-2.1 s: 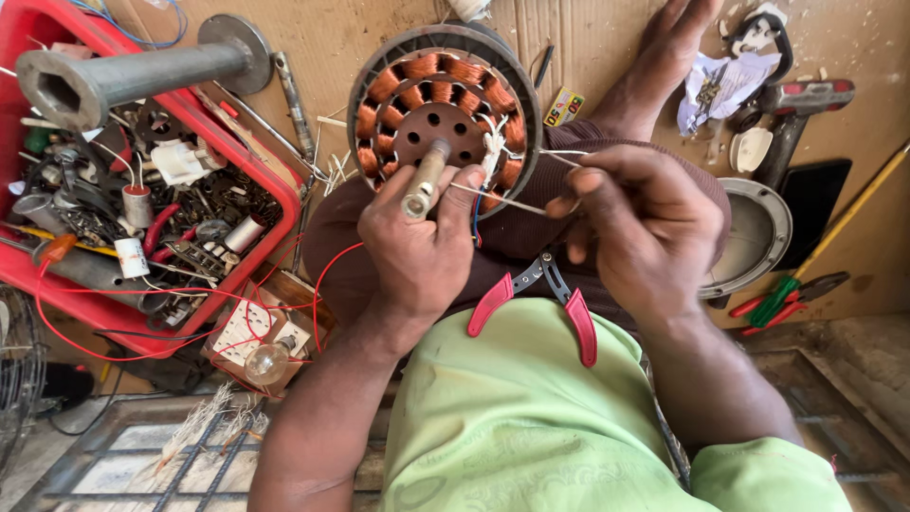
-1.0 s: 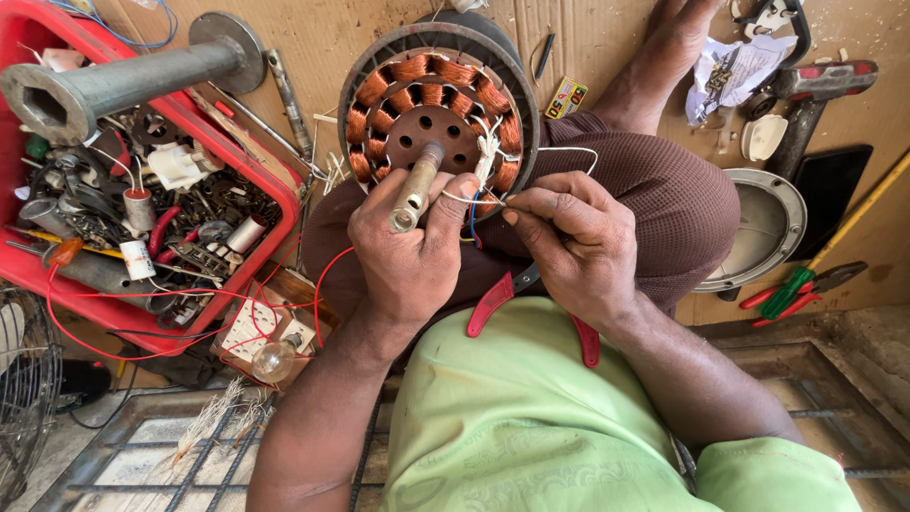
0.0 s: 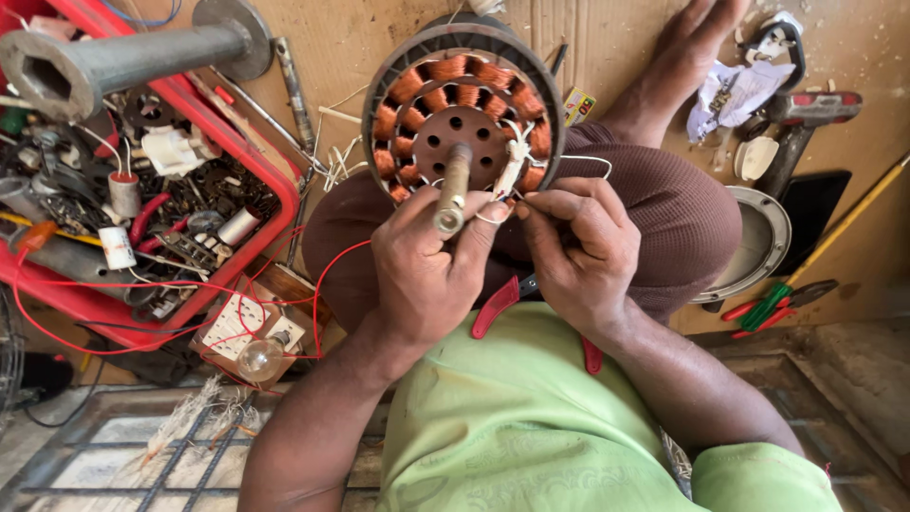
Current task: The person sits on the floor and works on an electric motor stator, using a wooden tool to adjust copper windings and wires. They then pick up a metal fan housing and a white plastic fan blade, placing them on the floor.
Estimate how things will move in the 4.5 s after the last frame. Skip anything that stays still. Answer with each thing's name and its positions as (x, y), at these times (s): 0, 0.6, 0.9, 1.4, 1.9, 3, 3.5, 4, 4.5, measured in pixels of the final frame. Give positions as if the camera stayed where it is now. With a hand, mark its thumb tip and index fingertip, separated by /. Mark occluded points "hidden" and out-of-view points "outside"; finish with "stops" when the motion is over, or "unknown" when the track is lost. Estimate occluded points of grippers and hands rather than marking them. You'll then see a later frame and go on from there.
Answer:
copper-wound motor stator: (461, 135) (437, 137) (437, 141) (406, 151) (395, 163) (413, 170) (415, 166) (411, 173) (403, 175)
white tying string: (492, 219) (443, 195) (447, 195) (434, 201) (429, 204) (470, 215) (468, 223) (462, 222) (453, 228)
left hand: (496, 203)/(493, 193) (480, 231)/(464, 240) (477, 227)/(469, 226) (482, 246)/(483, 229) (476, 242)/(482, 223) (460, 207)/(480, 208) (445, 212)/(464, 201) (437, 222)/(433, 194) (434, 225)/(434, 202)
right hand: (524, 205)/(535, 197) (517, 216)/(530, 200) (519, 220)/(531, 208) (491, 186)/(480, 154) (483, 168)/(469, 147) (499, 190)/(487, 207) (507, 188)/(497, 171) (462, 177)/(497, 188) (443, 179)/(476, 190)

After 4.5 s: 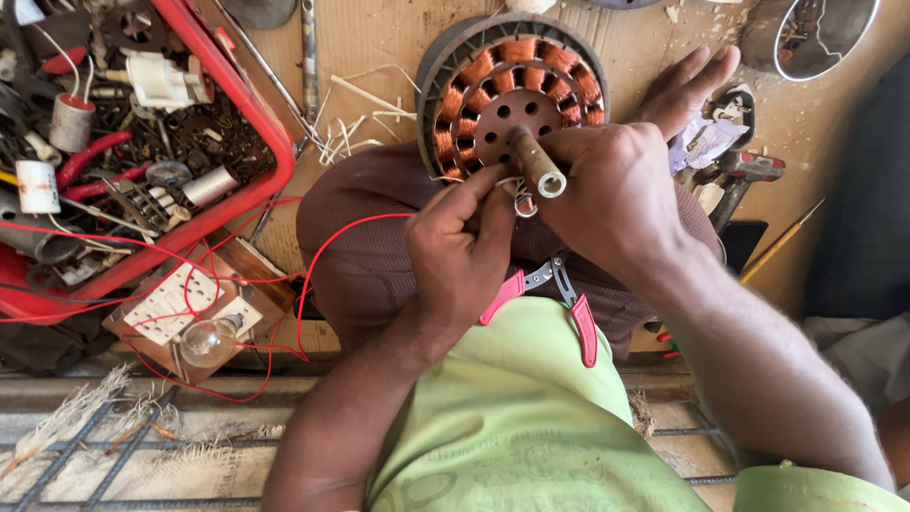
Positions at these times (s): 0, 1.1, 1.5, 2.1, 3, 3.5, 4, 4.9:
copper-wound motor stator: (518, 121) (518, 111) (505, 108) (515, 108) (519, 100) stops
white tying string: (518, 193) (554, 191) (547, 165) (574, 170) (559, 145) (595, 175) (549, 101) (519, 76)
left hand: (501, 187)/(504, 165) (547, 174)/(542, 186) (544, 174)/(552, 181) (577, 184)/(578, 163) (594, 85)/(602, 78) (683, 176)/(694, 140) outside outside
right hand: (520, 142)/(540, 161) (572, 167)/(559, 165) (543, 201)/(555, 179) (568, 185)/(581, 169) (568, 198)/(562, 176) (570, 200)/(571, 183) (569, 197)/(565, 181) (566, 179)/(555, 192)

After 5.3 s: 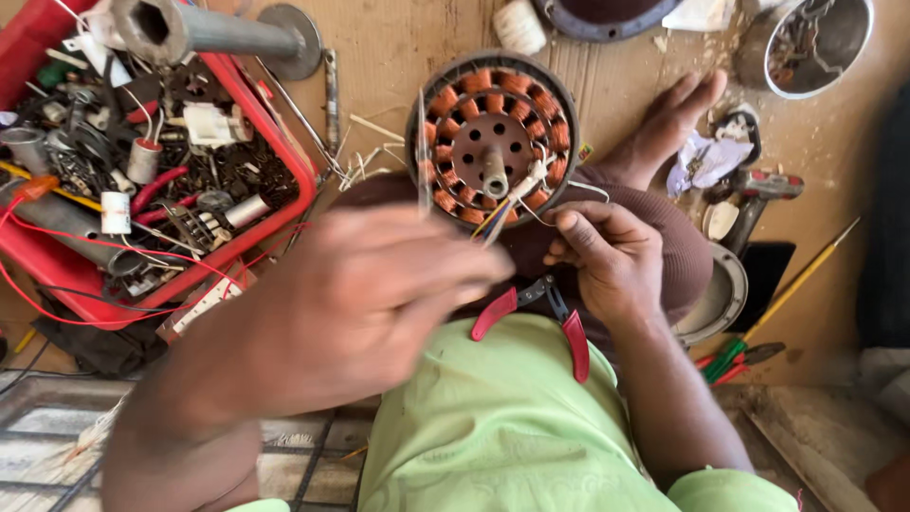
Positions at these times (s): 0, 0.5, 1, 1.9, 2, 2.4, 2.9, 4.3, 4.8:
copper-wound motor stator: (492, 142) (492, 142) (487, 151) (478, 158) (476, 157) (473, 152) (478, 154) stops
white tying string: (526, 210) (524, 227) (522, 215) (509, 220) (508, 220) (504, 213) (516, 226) (513, 211) (512, 221)
left hand: (459, 281)/(482, 262) (472, 214)/(471, 206) (498, 212)/(493, 204) (471, 194)/(499, 204) (469, 192)/(498, 203) (467, 186)/(492, 197) (501, 211)/(513, 224) (502, 216)/(508, 220) (483, 224)/(498, 231)
right hand: (566, 222)/(559, 218) (537, 254)/(533, 247) (556, 236)/(546, 230) (550, 238)/(543, 239) (551, 239)/(544, 241) (553, 234)/(546, 236) (528, 261)/(527, 248) (521, 231)/(527, 210) (552, 228)/(541, 217)

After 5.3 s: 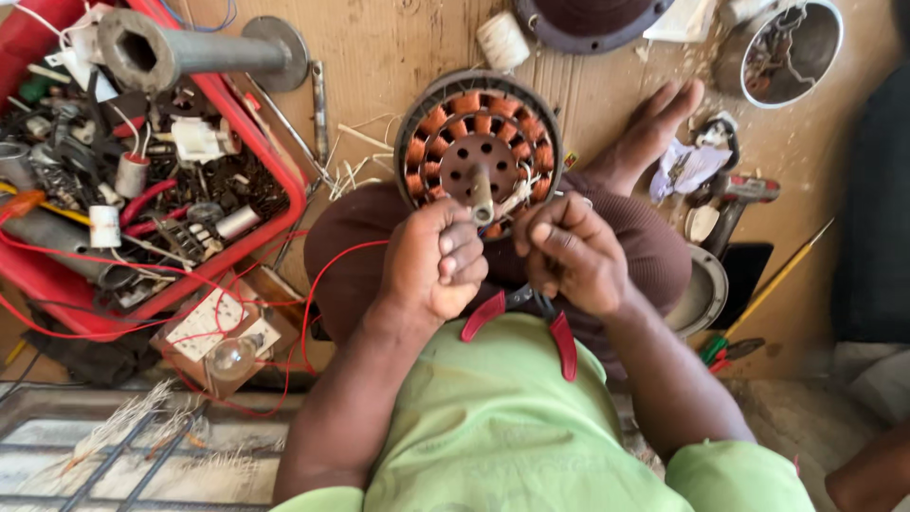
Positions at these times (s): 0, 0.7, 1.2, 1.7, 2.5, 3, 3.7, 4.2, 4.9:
copper-wound motor stator: (479, 161) (487, 164) (478, 153) (477, 144) (483, 144) (483, 144) (483, 144) (493, 127) (504, 123)
red-handled wire cutter: (526, 309) (526, 309) (526, 309) (526, 309) (526, 309) (526, 309) (526, 309) (522, 306) (537, 289)
white tying string: (509, 209) (514, 223) (513, 210) (515, 201) (511, 195) (497, 200) (518, 227) (506, 262) (500, 250)
left hand: (462, 213)/(443, 232) (504, 224)/(502, 215) (501, 216)/(505, 214) (500, 211)/(507, 213) (452, 207)/(455, 208) (445, 205)/(451, 205) (488, 298)/(489, 290) (520, 201)/(520, 216) (521, 194)/(516, 195)
right hand: (543, 230)/(539, 237) (533, 216)/(528, 195) (529, 191)/(520, 169) (521, 225)/(526, 204) (555, 199)/(553, 197) (528, 219)/(528, 218) (538, 234)/(533, 239) (539, 295)/(559, 275) (565, 321)/(587, 265)

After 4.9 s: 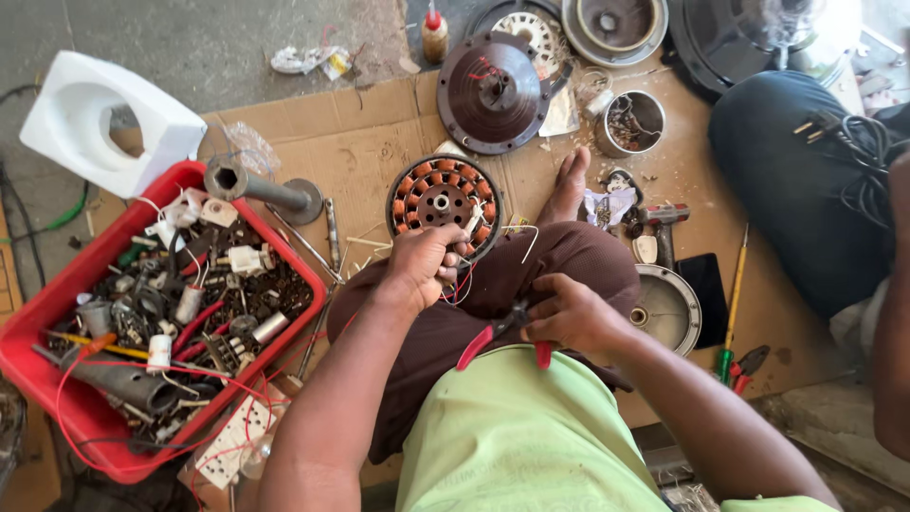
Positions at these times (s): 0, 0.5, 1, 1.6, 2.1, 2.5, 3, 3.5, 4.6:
red-handled wire cutter: (506, 330) (610, 279) (540, 261) (642, 261) (610, 260) (630, 253) (474, 277) (473, 271) (597, 328)
white tying string: (458, 284) (457, 275) (450, 274) (444, 277) (433, 280) (448, 290) (443, 293) (443, 293) (275, 246)
left hand: (461, 235)/(458, 237) (462, 229)/(459, 232) (463, 226)/(463, 236) (462, 224)/(462, 232) (453, 228)/(454, 233) (446, 225)/(450, 236) (446, 226)/(448, 234) (447, 229)/(450, 235) (228, 207)/(236, 216)
right hand: (527, 328)/(533, 285) (640, 309)/(633, 270) (574, 298)/(558, 279) (668, 291)/(667, 270) (612, 287)/(619, 249) (590, 282)/(605, 245) (477, 301)/(458, 297) (479, 287)/(459, 291) (592, 355)/(584, 340)

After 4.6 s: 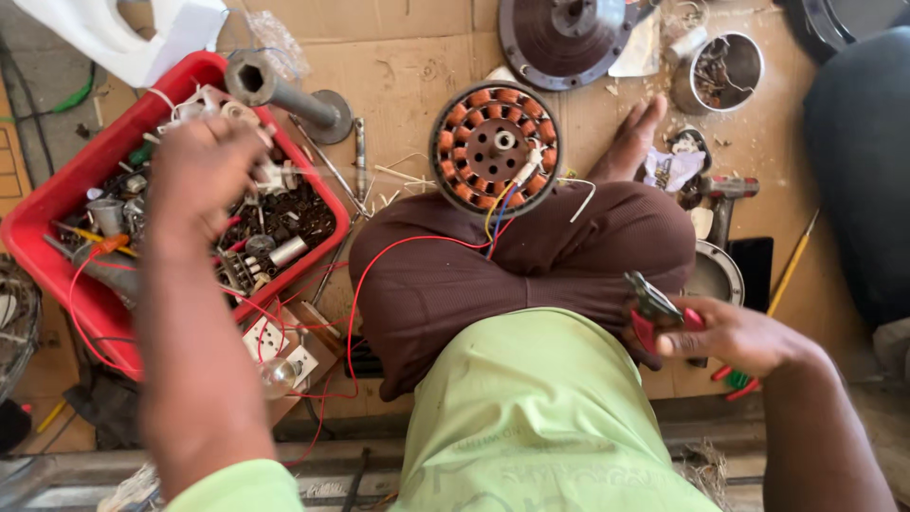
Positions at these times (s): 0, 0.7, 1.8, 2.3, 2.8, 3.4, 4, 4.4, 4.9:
copper-wound motor stator: (496, 146) (496, 146) (857, 195) (816, 200) (802, 195) (782, 196) stops
red-handled wire cutter: (657, 309) (626, 308) stops
dark brown metal fan housing: (566, 28) (566, 28) (566, 28) (566, 28) (566, 28) (564, 33) (612, 27) (579, 53) (456, 204)
white tying string: (306, 168) (385, 78) stops
left hand: (256, 126)/(264, 138) (410, 161)/(380, 112) (432, 213)/(424, 195) (424, 210)/(411, 195) (427, 211)/(419, 193) (397, 226)/(384, 219) (401, 216)/(393, 206) (481, 126)/(468, 50) (421, 178)/(352, 155)
right hand: (652, 343)/(639, 319) (640, 264)/(653, 256) outside (858, 199)/(873, 199) (861, 195)/(875, 195) (552, 30)/(595, 17) outside/(644, 43) (612, 43)/(653, 80) (484, 136)/(552, 185)

